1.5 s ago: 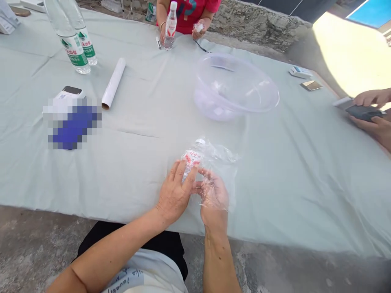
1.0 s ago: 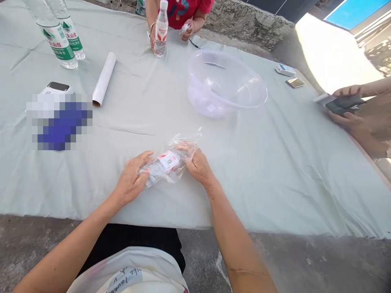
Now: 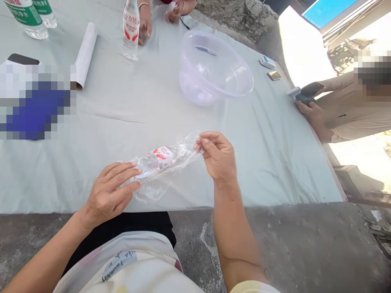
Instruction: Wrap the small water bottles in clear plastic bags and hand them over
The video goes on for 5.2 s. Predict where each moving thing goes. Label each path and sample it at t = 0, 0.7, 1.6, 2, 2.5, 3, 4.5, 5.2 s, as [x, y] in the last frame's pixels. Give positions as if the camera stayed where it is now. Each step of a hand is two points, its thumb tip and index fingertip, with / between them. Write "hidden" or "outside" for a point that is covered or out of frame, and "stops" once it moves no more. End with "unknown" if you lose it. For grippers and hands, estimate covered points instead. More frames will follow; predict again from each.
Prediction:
small water bottle with red and white label: [160, 160] [159, 168] [173, 169] [171, 162] [192, 165] [198, 145] hidden [171, 4]
clear plastic wrap: [165, 167] [166, 178] [174, 175] [173, 168] [194, 164] [200, 144] hidden [171, 4]
small water bottle with red and white label: [131, 28] [131, 28] [131, 28] [131, 28] [131, 28] [131, 28] [131, 28] [120, 38]
left hand: [129, 185]/[141, 188] [117, 203]/[125, 211] [148, 171]/[168, 165] [131, 177]/[154, 155] [143, 171]/[179, 185] [181, 163]/[181, 134] [154, 142]/[159, 135] [153, 143]/[159, 135]
right hand: [204, 137]/[202, 134] [226, 170]/[220, 165] [184, 167]/[186, 158] [182, 161]/[186, 151] [230, 127]/[221, 122] [211, 103]/[215, 113] unknown

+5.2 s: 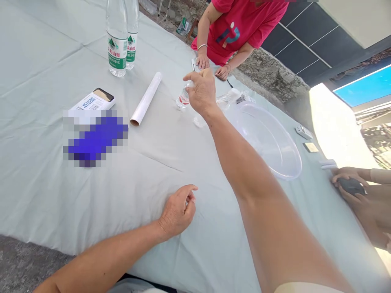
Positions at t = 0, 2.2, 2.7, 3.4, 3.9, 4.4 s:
small water bottle with red and white label: [187, 94] [174, 133] stops
clear plastic wrap: hidden [281, 144] [197, 193] [204, 206] [193, 196] [199, 210]
left hand: [191, 201]/[198, 193] [198, 206]/[202, 201] [198, 186]/[194, 181] [199, 189]/[192, 192] [171, 167]/[167, 167] [173, 177]/[173, 180]
right hand: [181, 88]/[183, 83] [290, 120]/[285, 121] [210, 228]/[202, 227] [220, 200]/[214, 204] [225, 207]/[222, 211] [228, 215]/[219, 212]

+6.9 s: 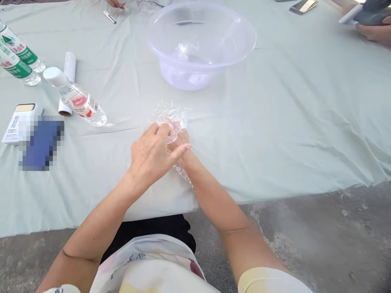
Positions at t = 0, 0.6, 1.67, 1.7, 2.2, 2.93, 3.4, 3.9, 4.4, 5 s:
small water bottle with red and white label: [79, 100] [79, 100] [79, 100] [79, 100] [79, 100] [79, 100] [79, 100] [79, 100] [114, 108] [160, 141]
clear plastic wrap: [171, 138] [166, 159] [153, 148] [157, 146] [165, 142] [159, 150] [157, 152] [140, 157] stops
left hand: [176, 144]/[168, 145] [124, 189]/[125, 193] [120, 166]/[122, 169] [116, 167]/[118, 171] [116, 158]/[120, 158] [130, 138]/[139, 134] [140, 165]/[133, 140] [135, 172]/[125, 140] stops
right hand: [155, 137]/[154, 135] [153, 145]/[155, 124] [122, 145]/[151, 125] [122, 145]/[150, 125] [126, 146]/[150, 125] [138, 141]/[149, 124] [167, 139]/[172, 123] [93, 121]/[101, 91] [92, 105]/[109, 121] [147, 140]/[164, 139]

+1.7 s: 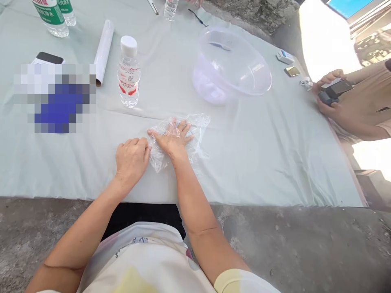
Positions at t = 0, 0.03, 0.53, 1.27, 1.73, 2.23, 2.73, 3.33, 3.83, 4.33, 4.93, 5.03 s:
small water bottle with red and white label: [128, 76] [128, 76] [128, 76] [128, 76] [128, 76] [128, 76] [184, 92] [186, 136] [187, 136] [187, 136] [193, 134] [203, 132]
clear plastic wrap: [178, 140] [178, 140] [187, 138] [180, 144] [177, 145] [163, 145] [163, 144] [163, 145] [162, 144] stops
left hand: [146, 148]/[145, 152] [142, 148]/[142, 153] [167, 139]/[170, 139] [162, 125]/[168, 124] [161, 153]/[159, 128] [155, 158]/[151, 125] [154, 159]/[150, 128] [152, 157]/[150, 127] stops
right hand: [148, 129]/[174, 119] [148, 129]/[174, 119] [150, 131]/[174, 119] [163, 130]/[175, 117] [189, 136]/[195, 123] [132, 96]/[147, 70] [176, 83]/[164, 103] [179, 131]/[190, 135] [200, 134]/[200, 139] [192, 102]/[191, 104] [191, 133]/[197, 120] [202, 128]/[207, 118]

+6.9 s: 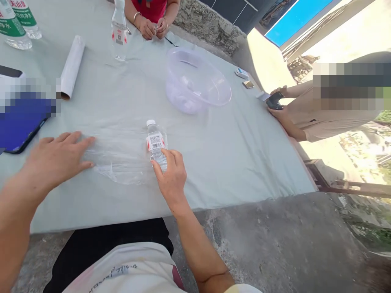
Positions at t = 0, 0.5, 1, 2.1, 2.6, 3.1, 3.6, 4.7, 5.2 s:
small water bottle with red and white label: [156, 146] [161, 147] [164, 145] [156, 144] [137, 140] [133, 137] [133, 137] [129, 138] [133, 138]
clear plastic wrap: [127, 153] [177, 152] [186, 149] [178, 138] [141, 138] [131, 136] [133, 135] [128, 131] [131, 135]
left hand: [89, 157]/[91, 140] [132, 108]/[130, 110] [166, 153]/[161, 145] [158, 162]/[158, 147] [116, 145]/[121, 138] [111, 138]/[107, 135] [113, 134]/[110, 136] [109, 123]/[97, 114] [87, 124]/[85, 123]
right hand: [156, 160]/[160, 151] [161, 159]/[166, 148] [184, 154]/[178, 143] [175, 136]/[171, 126] [156, 139]/[144, 130] unknown

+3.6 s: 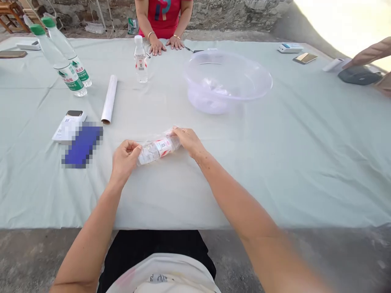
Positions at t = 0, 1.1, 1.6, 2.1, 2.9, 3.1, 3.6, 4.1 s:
small water bottle with red and white label: [159, 148] [156, 149] [158, 149] [161, 169] [186, 207] [187, 210] [169, 196] [172, 179]
clear plastic wrap: [158, 146] [153, 143] [155, 147] [166, 167] [191, 205] [192, 206] [168, 196] [173, 178]
left hand: [141, 148]/[139, 150] [138, 138]/[128, 132] [121, 143]/[120, 141] [104, 164]/[114, 165] [179, 207]/[184, 212] [189, 226]/[193, 216] [149, 181]/[152, 182] [165, 199]/[164, 171]
right hand: [171, 125]/[167, 138] [181, 118]/[176, 127] [186, 124]/[182, 132] [207, 147]/[206, 147] [186, 175]/[182, 178] [183, 171]/[180, 174] [194, 184]/[189, 177] [195, 143]/[190, 155]

